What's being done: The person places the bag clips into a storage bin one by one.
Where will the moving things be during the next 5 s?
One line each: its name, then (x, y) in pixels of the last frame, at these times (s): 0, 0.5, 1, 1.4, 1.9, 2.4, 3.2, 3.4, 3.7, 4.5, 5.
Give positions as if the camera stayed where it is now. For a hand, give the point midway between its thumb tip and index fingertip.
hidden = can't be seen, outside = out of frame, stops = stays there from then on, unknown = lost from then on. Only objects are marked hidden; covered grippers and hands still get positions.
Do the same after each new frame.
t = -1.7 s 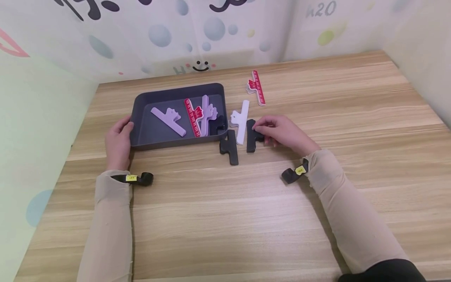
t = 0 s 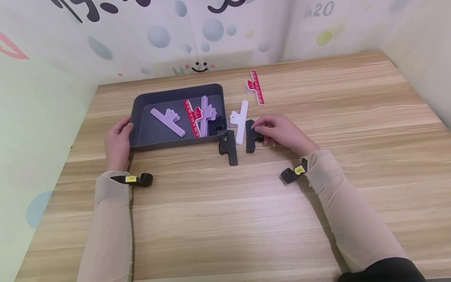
black bag clip: (252, 136) (252, 136) (252, 136) (252, 135) (254, 125) (250, 116) (240, 110) (239, 111) (236, 111) (213, 115) (213, 118)
right hand: (253, 129) (253, 129) (253, 129) (255, 127) (258, 119) (255, 109) (245, 103) (244, 104) (241, 104) (221, 108) (219, 113)

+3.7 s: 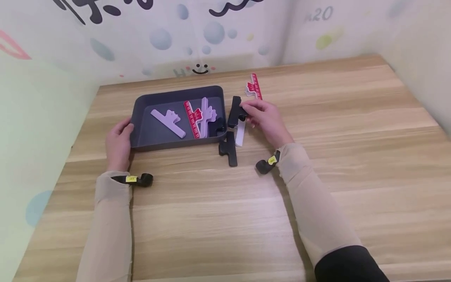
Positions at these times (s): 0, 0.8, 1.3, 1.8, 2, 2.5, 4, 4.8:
black bag clip: (236, 112) (214, 116) stops
right hand: (241, 106) (221, 109) (219, 114) stops

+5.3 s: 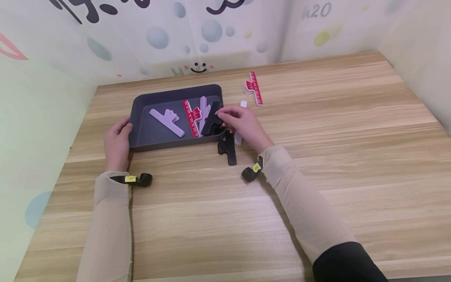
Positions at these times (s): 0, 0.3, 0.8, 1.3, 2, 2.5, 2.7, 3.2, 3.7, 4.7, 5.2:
black bag clip: (212, 119) (211, 119) (209, 125) (204, 124) stops
red and white bag clip: (239, 136) (239, 136) (239, 136) (239, 136) (239, 136) (239, 120) (239, 120) (237, 122) (237, 120) (241, 103) (228, 101)
right hand: (217, 114) (217, 114) (215, 115) (221, 111) (226, 122) (231, 115) (231, 116) (230, 119) (232, 116) (244, 99) (230, 100)

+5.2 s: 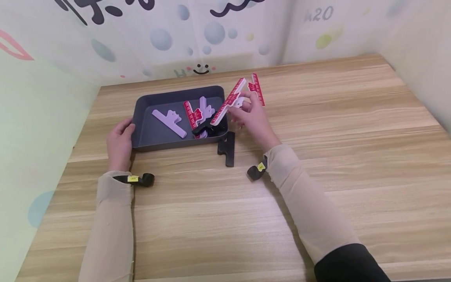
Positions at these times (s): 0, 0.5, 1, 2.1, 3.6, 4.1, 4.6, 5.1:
red and white bag clip: (231, 102) (217, 104) (210, 107) (205, 110) (177, 120) stops
right hand: (232, 101) (217, 105) (210, 108) (205, 110) (226, 107) (227, 115) (223, 135) (222, 143)

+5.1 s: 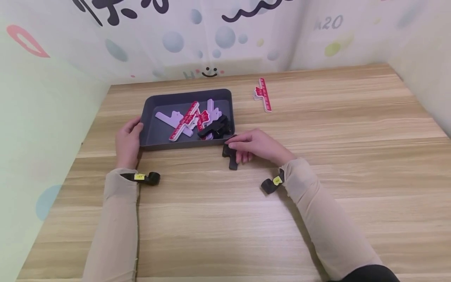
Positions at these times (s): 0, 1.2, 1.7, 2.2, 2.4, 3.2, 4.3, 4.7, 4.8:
black bag clip: (232, 153) (230, 154) (231, 157) (233, 159) (231, 161) (231, 152) (232, 126) stops
right hand: (228, 146) (223, 152) (223, 153) (227, 149) (229, 150) (232, 142) (236, 126) stops

